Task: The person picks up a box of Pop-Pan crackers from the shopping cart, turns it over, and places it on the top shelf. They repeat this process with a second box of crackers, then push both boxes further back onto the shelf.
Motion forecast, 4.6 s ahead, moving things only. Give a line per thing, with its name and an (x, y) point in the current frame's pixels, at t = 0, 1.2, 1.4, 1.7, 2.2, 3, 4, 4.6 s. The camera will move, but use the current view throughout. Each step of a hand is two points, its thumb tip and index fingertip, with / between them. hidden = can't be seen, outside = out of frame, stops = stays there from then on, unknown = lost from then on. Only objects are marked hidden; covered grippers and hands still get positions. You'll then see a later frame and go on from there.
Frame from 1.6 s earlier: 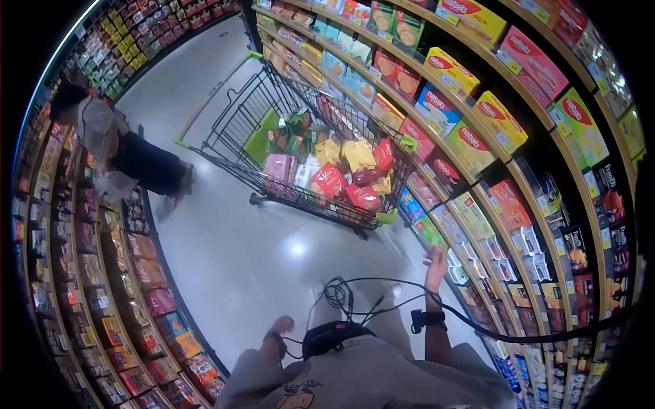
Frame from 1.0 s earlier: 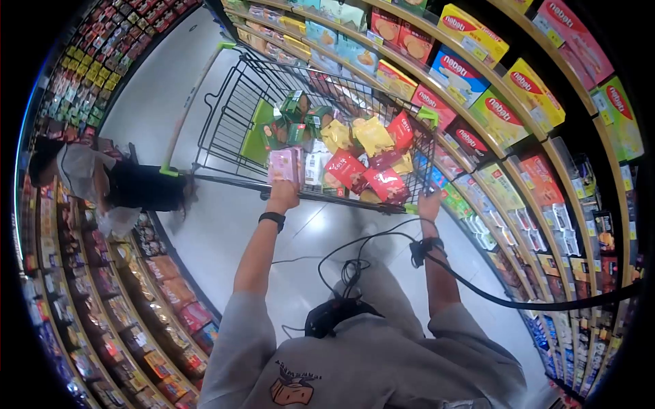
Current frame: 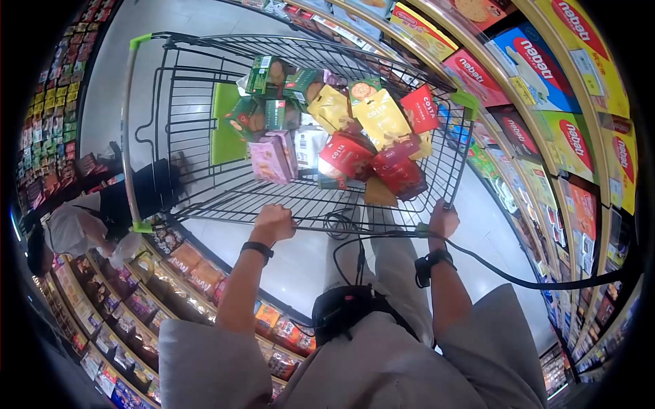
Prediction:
wire shopping cart with green trim: (307, 133) (315, 142) (313, 141) (311, 142) (308, 141) (306, 143) (291, 139) (291, 123)
left hand: (291, 221)/(284, 220) (291, 226)/(285, 226) (290, 227)/(284, 226) (290, 227)/(284, 227) (289, 227)/(284, 226) (290, 229)/(283, 228) (290, 230)/(282, 228) (277, 211)/(269, 209)
right hand: (443, 196)/(441, 205) (441, 205)/(441, 214) (441, 204)/(440, 213) (440, 205)/(440, 216) (441, 206)/(439, 215) (440, 207)/(439, 216) (438, 207)/(437, 216) (428, 199)/(427, 209)

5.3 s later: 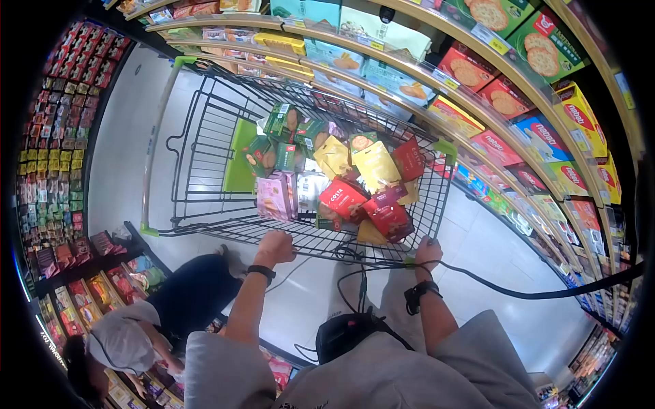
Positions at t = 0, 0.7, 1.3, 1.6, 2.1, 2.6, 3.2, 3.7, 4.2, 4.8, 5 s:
wire shopping cart with green trim: (305, 169) (293, 115) (272, 127) (263, 130) (241, 155) (239, 164) (239, 165) (232, 159) (224, 156) (215, 162) (209, 165)
left hand: (291, 248)/(285, 245) (326, 200)/(326, 183) (359, 203)/(350, 181) (333, 215)/(329, 200) (328, 206)/(318, 208) (321, 212)/(315, 210) (321, 216)/(313, 212) (339, 171)/(322, 159) (330, 167)/(323, 166) (320, 209)/(312, 202) (314, 226)/(310, 213)
right hand: (428, 233)/(428, 241) (402, 172)/(408, 180) (504, 227)/(486, 229) (513, 244)/(494, 244) (502, 235)/(484, 238) (495, 226)/(479, 232) (474, 146)/(461, 159) (495, 154)/(483, 163) (494, 164)/(485, 172) (473, 154)/(467, 160) (468, 156)/(462, 161)

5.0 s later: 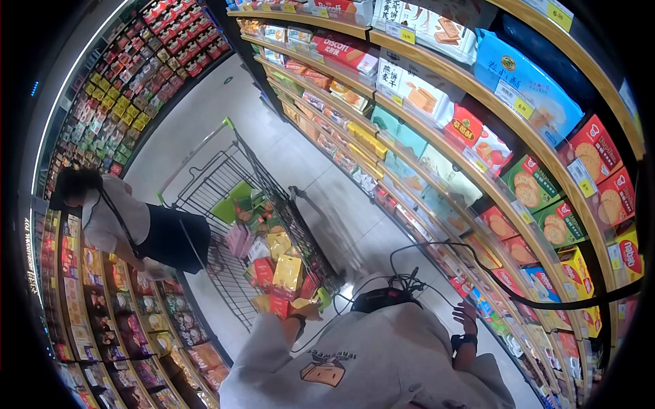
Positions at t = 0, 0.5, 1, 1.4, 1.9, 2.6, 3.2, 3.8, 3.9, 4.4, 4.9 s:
wire shopping cart with green trim: (256, 233) (250, 244) (249, 248) (215, 155) stops
green Pop-Pan cracker box: (270, 219) (270, 219) (270, 219) (270, 219) (270, 219) (263, 209) (228, 171) outside outside (495, 43) (493, 35)
left hand: (322, 318)/(322, 306) (317, 305)/(309, 302) (315, 292)/(318, 293) (322, 293)/(321, 293) (268, 229)/(259, 219) (268, 222)/(259, 212) (235, 201)/(217, 188) outside outside outside (432, 4)/(457, 16)
right hand: (464, 299)/(458, 301) (460, 299)/(454, 301) (459, 296)/(453, 298) (449, 296)/(443, 297) (440, 284)/(438, 284) (434, 268)/(431, 271) (441, 251)/(437, 255) (540, 210)/(521, 209) (561, 214)/(538, 210) (487, 79)/(552, 59) (521, 51)/(554, 64)

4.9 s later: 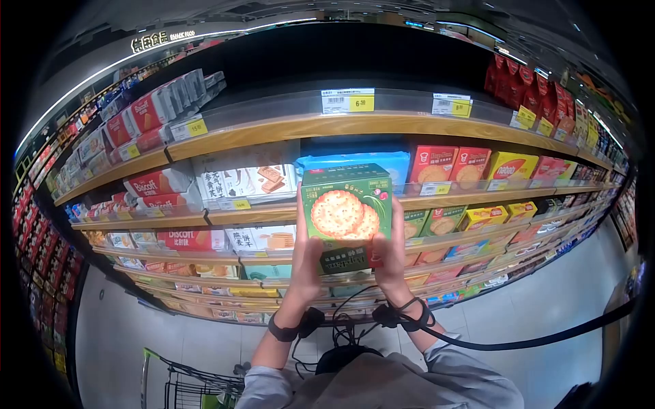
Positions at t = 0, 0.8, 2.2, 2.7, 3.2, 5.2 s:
green Pop-Pan cracker box: (347, 217) (372, 220) (427, 225) (441, 237) (511, 6) (385, 55)
left hand: (310, 237)/(301, 197) (352, 255)/(322, 199) (451, 249)/(435, 188) (450, 253)/(453, 196) (506, 0)/outside (499, 25)/(473, 10)
right hand: (379, 233)/(385, 186) (394, 239)/(406, 203) (430, 252)/(435, 222) (446, 240)/(460, 209) (498, 233)/(484, 205) (463, 230)/(454, 232)

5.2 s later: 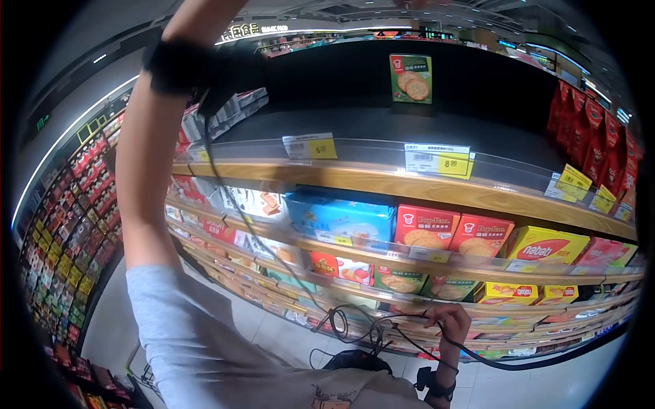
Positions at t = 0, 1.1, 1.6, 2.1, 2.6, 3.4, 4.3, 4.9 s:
green Pop-Pan cracker box: hidden hidden hidden (208, 361) (206, 358) (182, 358) (263, 303) (278, 307)
left hand: (455, 4)/outside (299, 202)/(290, 135) (213, 383)/(209, 381) outside (214, 365)/(201, 360) (188, 369)/(172, 358) (237, 312)/(229, 274) (256, 310)/(252, 274)
right hand: (447, 311)/(438, 309) (434, 326)/(423, 325) (344, 327)/(340, 330) (252, 346)/(256, 351) (247, 350)/(248, 354) (242, 356)/(237, 346) (279, 316)/(287, 293) (294, 305)/(302, 290)

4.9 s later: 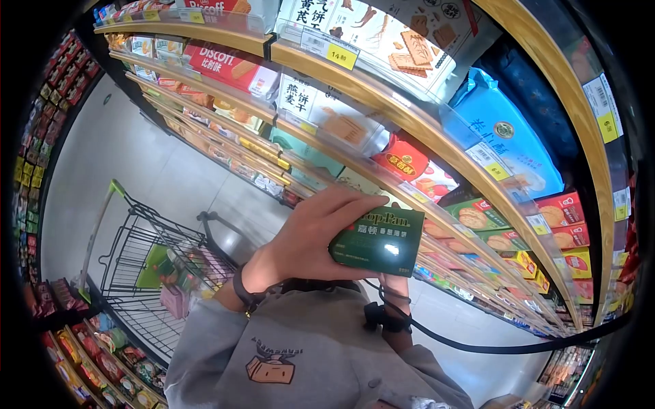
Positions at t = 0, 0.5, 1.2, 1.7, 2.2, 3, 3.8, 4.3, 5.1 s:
green Pop-Pan cracker box: (379, 240) (413, 249) (498, 260) (594, 323) (638, 174) (597, 99) (594, 90) (596, 94) (593, 89)
left hand: (373, 262)/(385, 197) (413, 289)/(437, 214) (556, 285)/(557, 236) (577, 350)/(618, 304) unknown
right hand: (389, 233)/(383, 203) (418, 252)/(416, 210) (457, 290)/(470, 252) (501, 292)/(501, 271) (517, 292)/(506, 285) (511, 272)/(499, 270) (507, 269)/(496, 267) (506, 272)/(494, 271) (504, 275)/(493, 272)

